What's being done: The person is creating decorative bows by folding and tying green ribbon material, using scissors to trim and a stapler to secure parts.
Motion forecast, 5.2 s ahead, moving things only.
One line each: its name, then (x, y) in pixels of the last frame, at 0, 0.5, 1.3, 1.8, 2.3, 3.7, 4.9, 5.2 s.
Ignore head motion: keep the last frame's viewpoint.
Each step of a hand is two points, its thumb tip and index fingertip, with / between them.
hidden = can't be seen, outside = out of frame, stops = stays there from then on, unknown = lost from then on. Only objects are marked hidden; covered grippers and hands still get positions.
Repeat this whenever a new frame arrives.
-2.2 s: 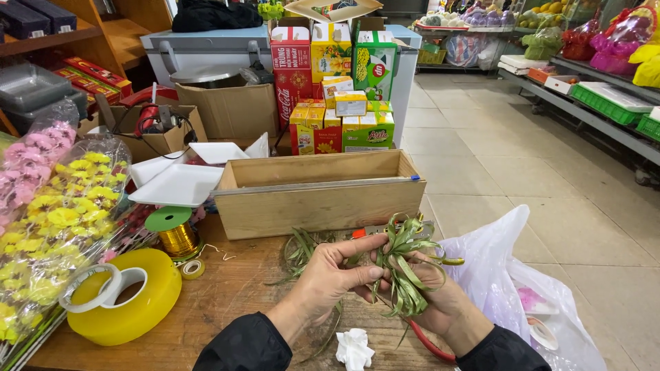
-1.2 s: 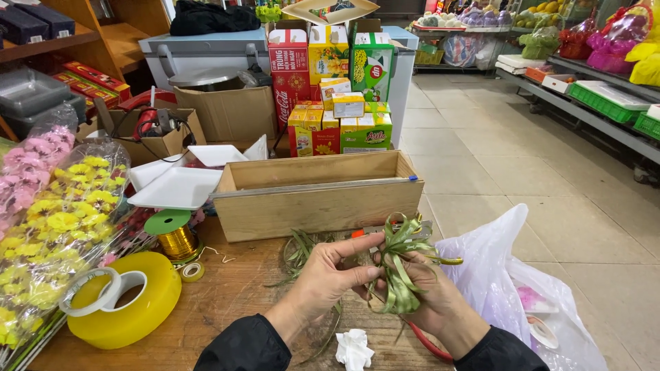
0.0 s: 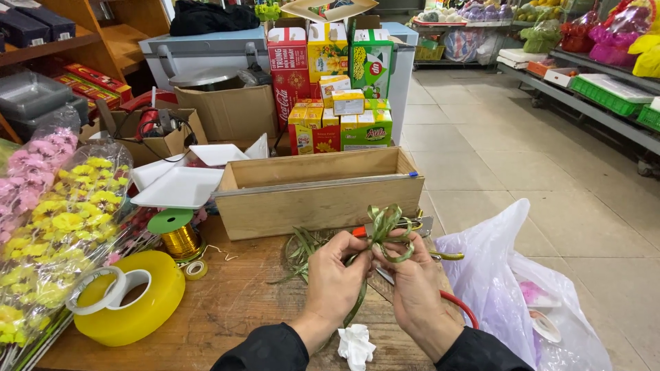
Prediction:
green ribbon bow: (379, 239) (322, 246) (311, 249) (330, 253) (324, 251) (341, 253) (361, 254) (368, 258)
left hand: (372, 251)/(370, 256) (318, 247)/(314, 249) (307, 245)/(298, 247) (324, 256)/(317, 257) (319, 252)/(315, 250) (341, 258)/(336, 255) (358, 251)/(346, 252) (366, 260)/(358, 256)
right hand: (377, 251)/(394, 236) (350, 274)/(349, 266) (346, 272)/(346, 276) (343, 265)/(345, 259) (341, 269)/(344, 270) (344, 261)/(353, 255) (358, 268)/(365, 261) (365, 272)/(371, 269)

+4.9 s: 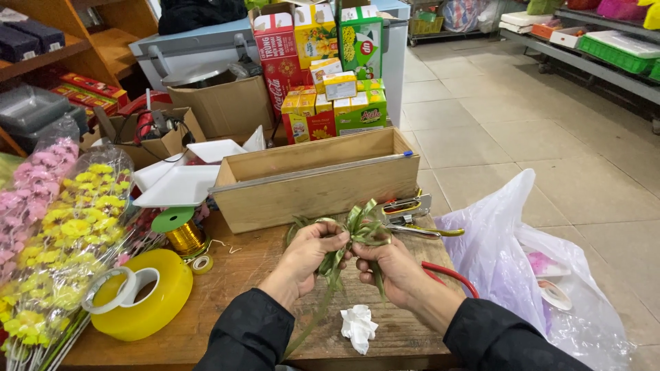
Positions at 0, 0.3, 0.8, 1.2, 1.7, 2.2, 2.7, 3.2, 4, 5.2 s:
green ribbon bow: (353, 237) (359, 240) (345, 248) (363, 259) (342, 265) (356, 288) (352, 318) (370, 281) (343, 314) hidden
left hand: (349, 235)/(337, 237) (356, 242)/(348, 239) (338, 238)/(334, 237) (357, 262)/(361, 260) (356, 252)/(354, 250) (371, 273)/(362, 272) (371, 318)/(368, 308) (378, 302)/(372, 303) (358, 310)/(356, 300) unknown
right hand: (351, 250)/(358, 244) (358, 255)/(364, 250) (364, 268)/(359, 263) (384, 236)/(369, 217) (355, 270)/(352, 262) (365, 248)/(358, 256) (381, 266)/(377, 272) (371, 259)/(374, 254) (387, 282)/(392, 300) unknown

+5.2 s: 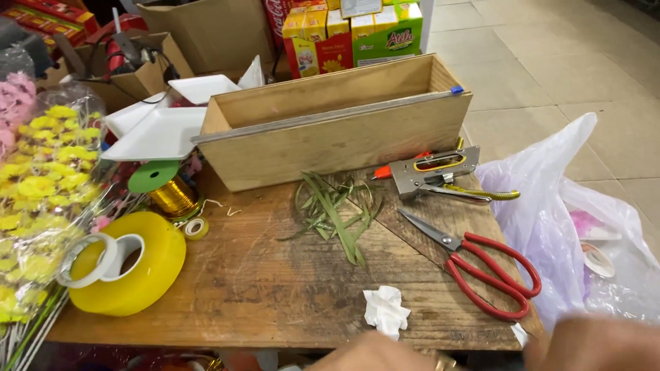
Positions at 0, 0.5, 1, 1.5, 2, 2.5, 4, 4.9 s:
green ribbon bow: hidden hidden outside (470, 278) (460, 334) (429, 340) (405, 275) (405, 286)

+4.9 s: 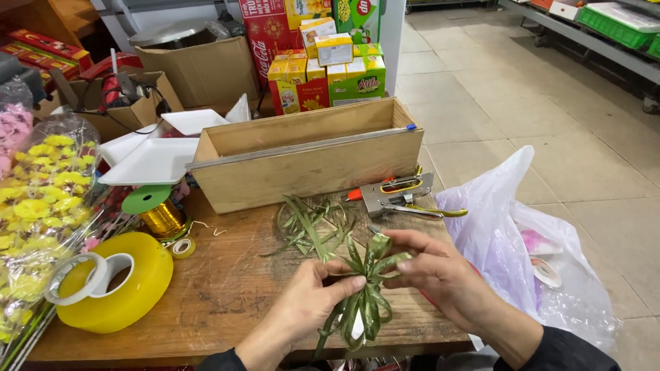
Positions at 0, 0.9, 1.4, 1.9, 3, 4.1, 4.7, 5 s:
green ribbon bow: (367, 283) (372, 286) (365, 269) (370, 253) (376, 253) (363, 270) (346, 266) (341, 264)
left hand: (367, 280)/(365, 288) (368, 283)/(372, 283) (359, 264)/(365, 263) (333, 256)/(334, 235) (303, 223)/(332, 235) (366, 277)/(365, 260) (341, 251)/(320, 254) (341, 244)/(336, 249)
right hand: (400, 269)/(379, 238) (390, 254)/(386, 249) (378, 274)/(367, 255) (388, 258)/(387, 247) (391, 241)/(393, 236) (373, 259)/(369, 252) (356, 282)/(362, 274) (353, 281)/(356, 277)

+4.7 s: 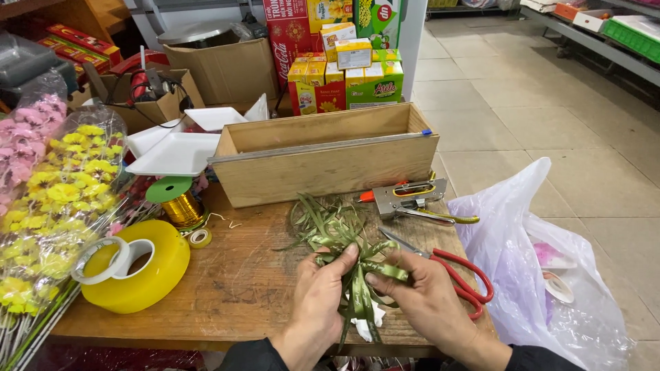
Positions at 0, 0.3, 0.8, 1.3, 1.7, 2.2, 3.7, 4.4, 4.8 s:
green ribbon bow: (359, 264) (354, 261) (365, 253) (378, 260) (371, 267) (374, 277) (407, 344) (387, 331) outside
left hand: (356, 248)/(333, 251) (356, 242)/(350, 246) (355, 246)/(343, 249) (373, 262)/(354, 253) (383, 268)/(376, 258) (295, 213)/(350, 241) unknown
right hand: (368, 280)/(374, 272) (365, 279)/(368, 275) (414, 266)/(417, 235) (393, 273)/(386, 260) (404, 255)/(397, 244) (403, 278)/(396, 278) (427, 329)/(405, 333) (425, 269)/(410, 282) (391, 297)/(390, 318)

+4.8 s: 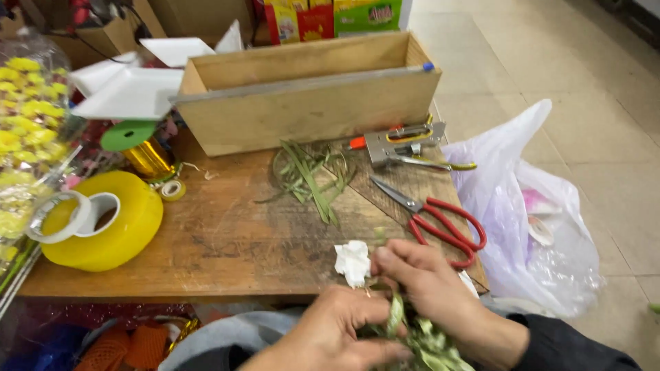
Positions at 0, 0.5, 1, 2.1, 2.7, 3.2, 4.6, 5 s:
green ribbon bow: (418, 335) (374, 188) (349, 194) (347, 188) (355, 193) (353, 185) (356, 194) (353, 197)
left hand: (407, 346)/(390, 340) (333, 162)/(343, 157) (353, 196)/(356, 196) (327, 188)/(326, 172) (334, 190)/(333, 174) (332, 186)/(329, 172) (335, 194)/(334, 182) (338, 188)/(337, 179)
right hand: (378, 248)/(376, 269) (389, 200)/(395, 202) (397, 182)/(397, 159) (394, 193)/(387, 179) (372, 208)/(367, 181) (368, 204)/(368, 180) (382, 204)/(382, 160) (374, 209)/(365, 174)

